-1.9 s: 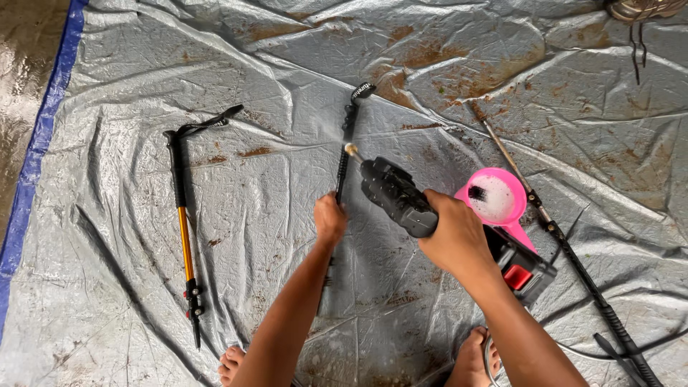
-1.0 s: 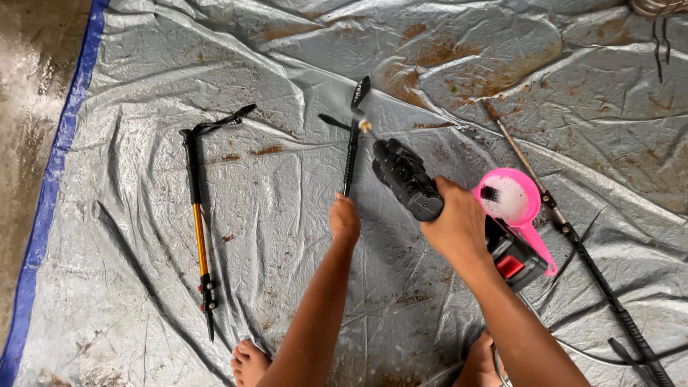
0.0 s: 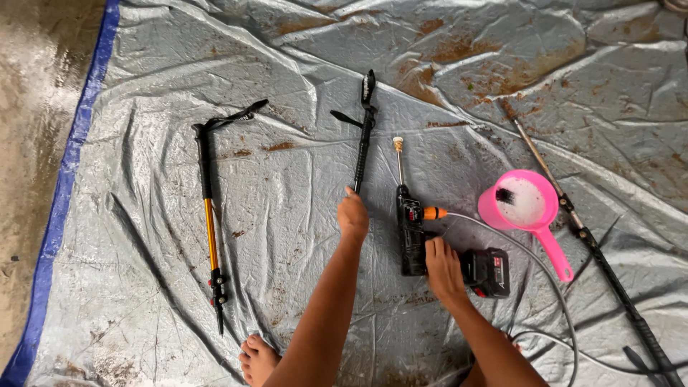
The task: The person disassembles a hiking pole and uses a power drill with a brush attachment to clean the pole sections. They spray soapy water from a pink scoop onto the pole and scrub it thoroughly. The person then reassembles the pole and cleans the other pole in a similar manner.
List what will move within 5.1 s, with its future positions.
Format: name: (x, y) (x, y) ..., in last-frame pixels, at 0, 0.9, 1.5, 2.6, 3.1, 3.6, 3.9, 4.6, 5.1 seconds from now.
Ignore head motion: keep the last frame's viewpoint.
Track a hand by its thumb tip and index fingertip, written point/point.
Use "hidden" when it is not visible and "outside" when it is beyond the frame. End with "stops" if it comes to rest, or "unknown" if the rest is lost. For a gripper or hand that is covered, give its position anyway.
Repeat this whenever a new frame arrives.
black hiking pole: (355, 198) (353, 195) (284, 197) (193, 214) (198, 213) (198, 215) (200, 216) (210, 211) (257, 196)
orange and black hiking pole: (210, 223) (210, 223) (210, 223) (210, 223) (204, 213) (203, 215) (201, 216) (201, 214) (246, 193)
left hand: (349, 203)/(345, 189) (360, 207)/(346, 187) (295, 205)/(293, 195) (221, 219)/(209, 205) (225, 226)/(213, 202) (230, 225)/(218, 203) (229, 227)/(220, 204) (233, 228)/(219, 203) (288, 211)/(278, 182)
right hand: (436, 258)/(429, 247) (398, 244)/(405, 198) (398, 244)/(406, 198) (394, 241)/(406, 197) (394, 240)/(405, 197) (396, 240)/(405, 197) (387, 242)/(406, 196) (399, 247)/(381, 199) (408, 241)/(390, 197)

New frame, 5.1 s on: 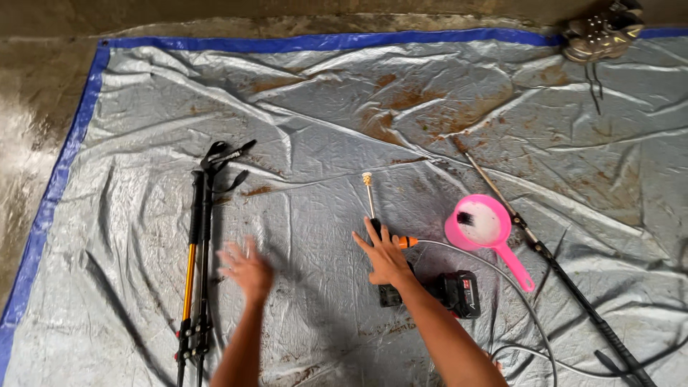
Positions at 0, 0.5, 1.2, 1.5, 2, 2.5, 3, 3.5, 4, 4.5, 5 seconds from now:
silver and black hiking pole: (549, 258) (549, 258) (549, 258) (549, 258) (549, 258) (537, 265) (522, 282) (521, 276) (542, 258) (516, 232) (462, 224)
black cordless pressure washer gun: (400, 279) (400, 271) (374, 282) (374, 289) (373, 287) (388, 286) (385, 286) (390, 285) (395, 283) (401, 281) (410, 279)
left hand: (259, 262)/(246, 235) (408, 254)/(378, 220) (355, 245)/(347, 223) (375, 271)/(348, 232) (381, 271)/(353, 227) (353, 255)/(369, 221) (378, 276)/(361, 231) (377, 276)/(362, 231) (376, 275)/(363, 231) (375, 275)/(363, 230) (363, 268)/(371, 221)
right hand: (375, 273)/(353, 233) (438, 238)/(431, 226) (451, 245)/(452, 239) (465, 243)/(463, 237) (501, 257)/(511, 247) (519, 279)/(529, 251) (501, 266)/(509, 251) (517, 277)/(506, 250) (540, 263)/(525, 229) (499, 225)/(494, 201) (444, 220)/(438, 197)

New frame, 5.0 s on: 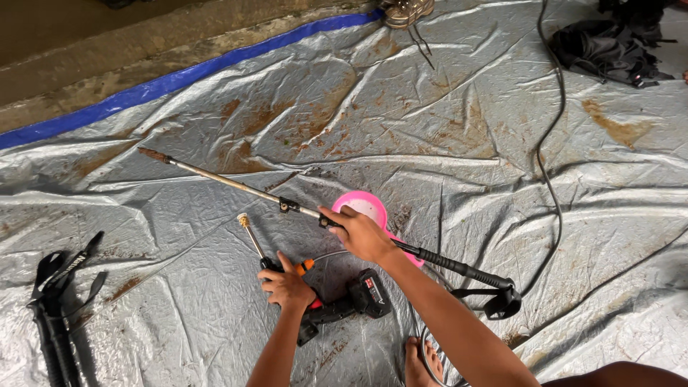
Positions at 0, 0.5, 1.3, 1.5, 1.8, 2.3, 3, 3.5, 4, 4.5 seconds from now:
silver and black hiking pole: (346, 228) (312, 254) (250, 310) (235, 318) (213, 317) (240, 305) (247, 306) (247, 301) (247, 299) (243, 296)
black cordless pressure washer gun: (310, 309) (292, 329) (236, 380) (236, 380) (236, 380) (236, 380) (272, 347) (346, 318) (352, 309) (352, 309)
left hand: (288, 296)/(276, 248) (321, 291)/(271, 256) (209, 297)/(215, 299) (187, 311)/(193, 312) (177, 298)/(179, 292) (226, 273)/(225, 263) (245, 273)/(241, 267) (252, 269)/(252, 263) (271, 279)/(251, 267) (262, 276)/(252, 260)
right hand: (332, 228)/(318, 207) (308, 253)/(291, 235) (255, 309)/(237, 291) (258, 312)/(255, 298) (254, 307)/(258, 299) (264, 301)/(266, 299) (287, 323)/(285, 274) (326, 289)/(337, 255) (247, 278)/(262, 257) (248, 263)/(256, 254)

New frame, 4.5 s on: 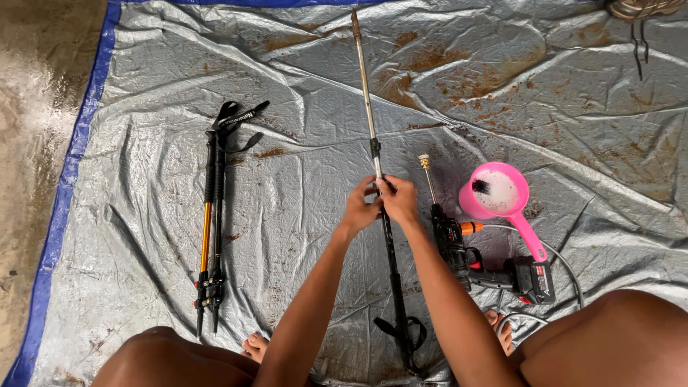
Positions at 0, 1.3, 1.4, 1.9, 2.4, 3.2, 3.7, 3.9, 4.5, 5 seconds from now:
left hand: (385, 195)/(381, 177) (376, 186)/(378, 174) (375, 187)/(377, 175) (378, 187)/(380, 175) (387, 193)/(390, 179) (385, 176)/(396, 197) (395, 180)/(405, 200) (385, 174)/(394, 191) (382, 167)/(393, 180) (376, 173)/(369, 154)
right hand: (377, 178)/(383, 174) (380, 184)/(379, 172) (381, 185)/(378, 172) (385, 186)/(376, 172) (395, 174)/(392, 153) (402, 146)/(389, 146) (408, 104)/(396, 110) (379, 128)/(375, 137) (381, 136)/(392, 139) (363, 228)/(363, 224)

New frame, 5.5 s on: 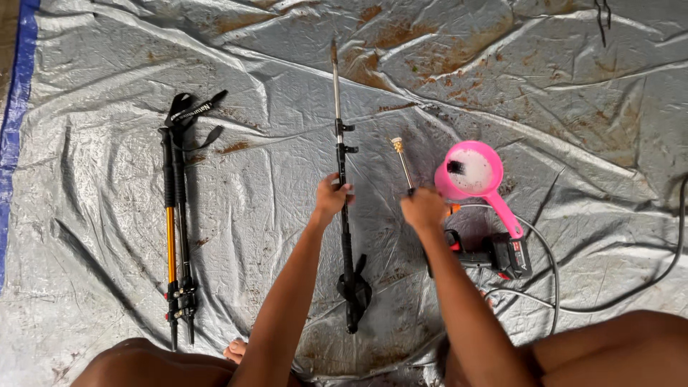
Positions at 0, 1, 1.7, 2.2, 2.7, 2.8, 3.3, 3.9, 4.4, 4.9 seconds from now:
black cordless pressure washer gun: (443, 243) (425, 222) (381, 182) (387, 175) (391, 177) (391, 179) (389, 179) (387, 182) (390, 180) (392, 186)
left hand: (347, 183)/(340, 175) (353, 197)/(346, 199) (346, 197)/(337, 192) (347, 197)/(339, 192) (348, 209)/(338, 203) (346, 208)/(340, 206) (347, 208)/(326, 186) (349, 208)/(341, 207) (350, 209)/(342, 200) (343, 215)/(330, 212)
right hand: (407, 195)/(414, 198) (423, 245)/(430, 218) (378, 183)/(383, 160) (385, 175)/(388, 156) (386, 174)/(387, 163) (386, 176)/(387, 165) (382, 180)/(388, 164) (376, 180)/(382, 160) (384, 180)/(392, 160) (388, 181)/(392, 165)

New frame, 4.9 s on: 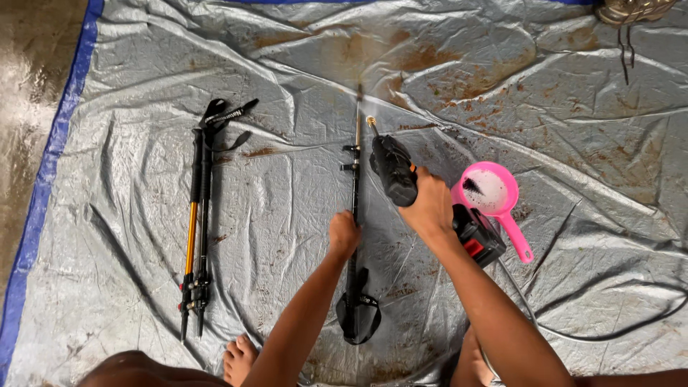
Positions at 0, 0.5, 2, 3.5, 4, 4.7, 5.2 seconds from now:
silver and black hiking pole: (355, 212) (357, 202) (357, 180) (360, 166) (353, 163) (355, 148) (355, 147)
black cordless pressure washer gun: (415, 195) (412, 199) (417, 203) (412, 203) (415, 204) (418, 209) (411, 210)
left hand: (360, 226)/(348, 222) (363, 223)/(348, 217) (358, 221)/(342, 209) (364, 216)/(354, 199) (363, 215)/(343, 201) (359, 209)/(350, 197) (356, 207)/(350, 205)
right hand: (409, 193)/(414, 179) (407, 201)/(410, 189) (418, 205)/(418, 195) (410, 208)/(412, 191) (416, 207)/(416, 187) (418, 219)/(416, 200) (415, 220)/(411, 200)

